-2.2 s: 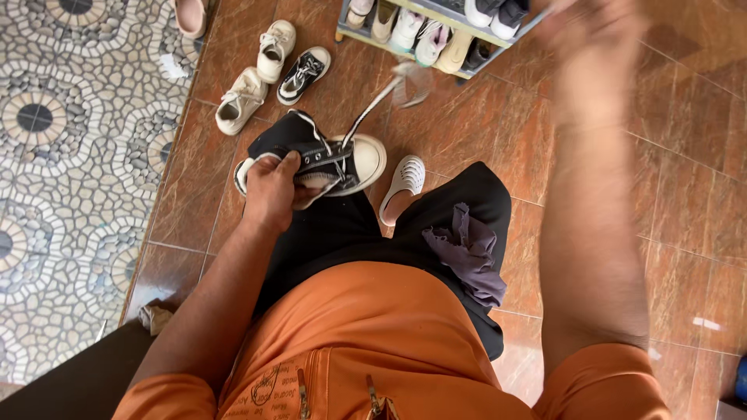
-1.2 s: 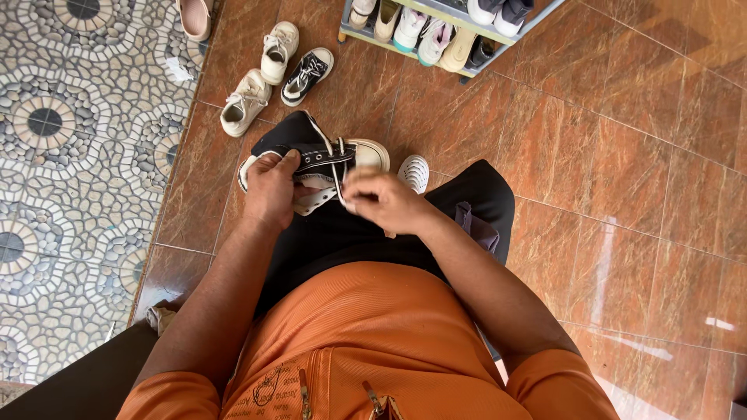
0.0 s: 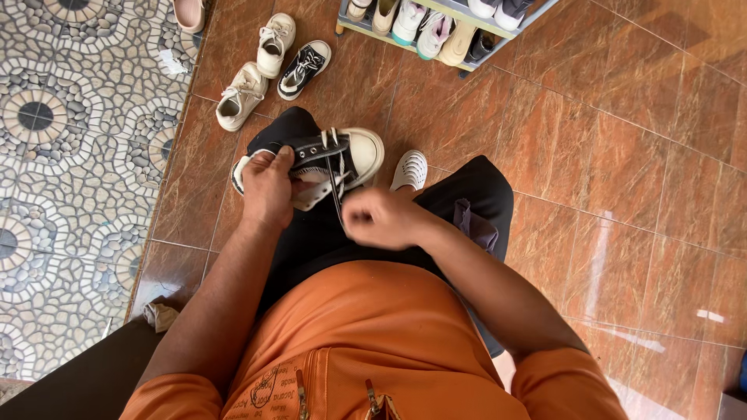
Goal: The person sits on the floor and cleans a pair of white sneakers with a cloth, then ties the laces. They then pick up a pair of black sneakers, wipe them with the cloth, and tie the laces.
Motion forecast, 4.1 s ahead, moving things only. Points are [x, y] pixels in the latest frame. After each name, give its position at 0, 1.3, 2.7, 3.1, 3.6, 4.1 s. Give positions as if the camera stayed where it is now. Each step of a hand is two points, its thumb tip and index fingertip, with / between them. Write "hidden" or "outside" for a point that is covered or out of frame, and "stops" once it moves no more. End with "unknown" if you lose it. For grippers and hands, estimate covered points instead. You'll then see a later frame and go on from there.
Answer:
black sneaker with white toe cap: [313, 167] [315, 165] [295, 173] [290, 187] [320, 189] [314, 181]
purple cloth: [474, 226] [474, 226] [302, 168] [284, 137] [318, 89] [396, 129]
black and white shoelace: [334, 187] [344, 179] [328, 144] [348, 168] [370, 196] [364, 177]
left hand: [285, 147]/[295, 158] [284, 145]/[293, 155] [293, 180]/[303, 183] [312, 197]/[315, 186] [324, 217]/[325, 207] [300, 194]/[311, 186]
right hand: [356, 234]/[361, 237] [354, 215]/[362, 217] [321, 215]/[312, 194] [324, 179]/[309, 151] [344, 136]/[331, 110] [415, 146]/[410, 118]

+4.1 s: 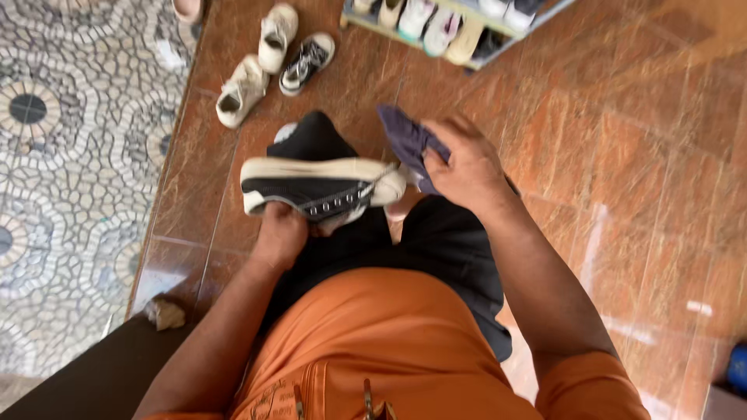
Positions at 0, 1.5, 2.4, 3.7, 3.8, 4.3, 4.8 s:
black sneaker with white toe cap: [322, 189] [334, 179] [329, 143] [345, 121] [367, 142] [323, 196] [325, 206]
purple cloth: [411, 142] [382, 164] [322, 187] [461, 165] [466, 100] [498, 241] [513, 250]
black and white shoelace: [373, 184] [352, 172] [338, 121] [323, 97] [349, 115] [343, 197] [349, 205]
left hand: [308, 203]/[319, 194] [334, 168]/[315, 157] [313, 128]/[321, 132] [326, 144]/[327, 123] [346, 170]/[344, 149] [323, 214]/[303, 219] [320, 223]/[292, 221]
right hand: [429, 157]/[425, 128] [385, 172]/[384, 149] [346, 221]/[335, 203] [456, 168]/[458, 137] [440, 147]/[440, 123] [499, 254]/[499, 220] [365, 223]/[369, 199]

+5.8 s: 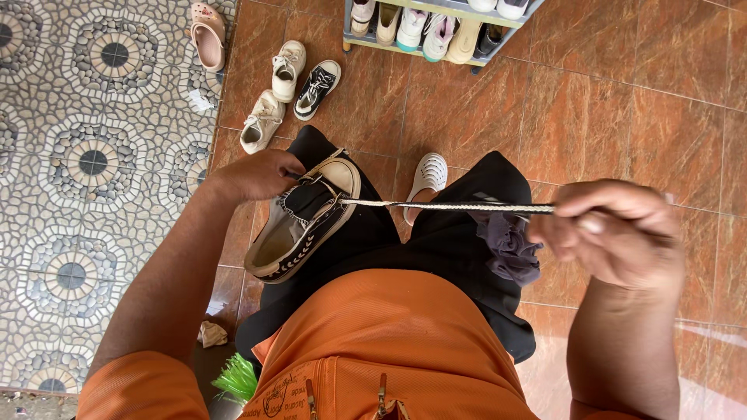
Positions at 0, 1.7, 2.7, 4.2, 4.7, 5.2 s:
black sneaker with white toe cap: [301, 222] [301, 221] [301, 221] [317, 220] [311, 224] [312, 235]
black and white shoelace: [432, 205] [477, 197] [361, 121] [334, 105] [331, 88] [305, 164]
left hand: [292, 183]/[301, 176] [185, 108]/[189, 96] [316, 118]/outside [310, 186]/[325, 173] [328, 178]/[320, 132] [311, 57]/[330, 68]
right hand: [587, 221]/[566, 212] outside [371, 91]/[360, 124] [394, 6]/[382, 22] outside/[381, 12] [381, 124]/[372, 116]

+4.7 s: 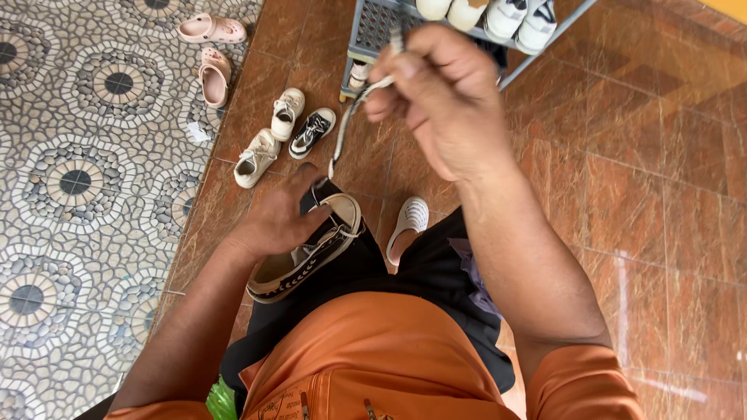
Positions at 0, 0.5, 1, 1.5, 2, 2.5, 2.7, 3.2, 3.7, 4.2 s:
black and white shoelace: [344, 123] [313, 187] [307, 168] [434, 213] [425, 166] [400, 177] [405, 187] [388, 158] [394, 149] [418, 134]
left hand: [325, 208]/[320, 167] [326, 99]/[341, 109] outside/[338, 26] [363, 11]/[384, 27] [396, 46]/[419, 44] [399, 71]/[412, 61] [398, 80]/[411, 70] [393, 85]/[407, 88] [401, 105]/[410, 99] [309, 195]/[323, 171]
right hand: [397, 57]/[389, 68] [374, 163]/[366, 156] [390, 231]/[392, 235] [572, 186]/[563, 176] [449, 70]/[436, 81] [415, 102]/[424, 96] [410, 115]/[415, 103] [426, 78]/[418, 69] [414, 93]/[404, 79] outside/[527, 3]

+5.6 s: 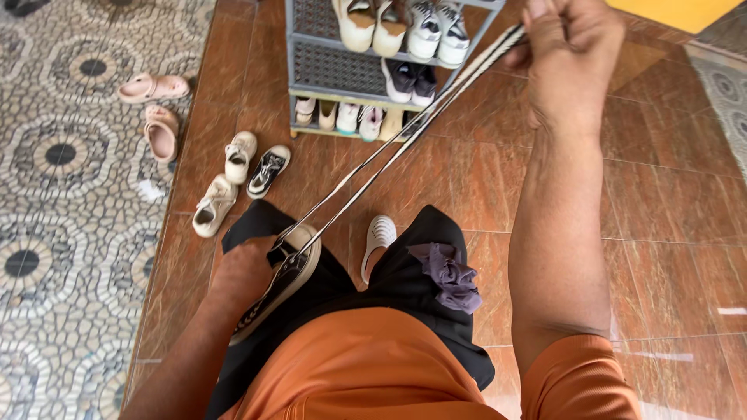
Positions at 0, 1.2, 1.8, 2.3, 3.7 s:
black and white shoelace: [385, 157] [376, 130] [379, 213] [366, 227] [306, 235]
left hand: [264, 258]/[272, 249] [265, 260]/[273, 249] [248, 261]/[256, 254] [294, 267]/[280, 257] [265, 251]/[268, 254]
right hand: outside/[528, 6] outside [457, 136]/[453, 134] [435, 168]/[427, 168] [338, 241]/[334, 240]

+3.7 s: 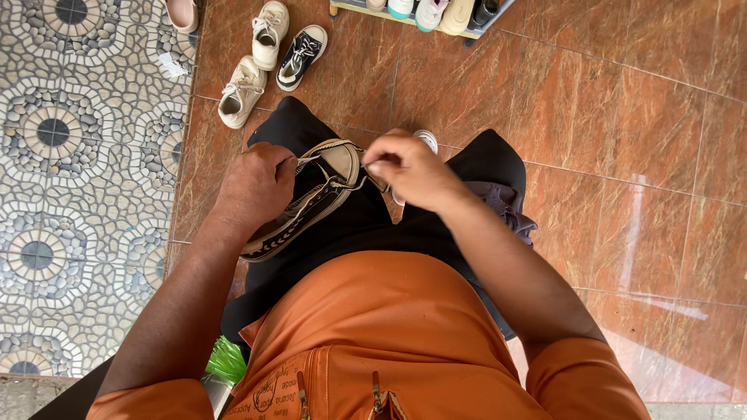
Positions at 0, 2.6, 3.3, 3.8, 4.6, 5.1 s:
black and white shoelace: [338, 152] hidden [326, 175] [321, 172] [327, 173] [335, 163]
right hand: [374, 165]/[370, 164] [344, 178]/[322, 160] [333, 187]/[338, 184] [340, 181]/[345, 185] [348, 185]/[353, 194] [362, 155]/[350, 141]

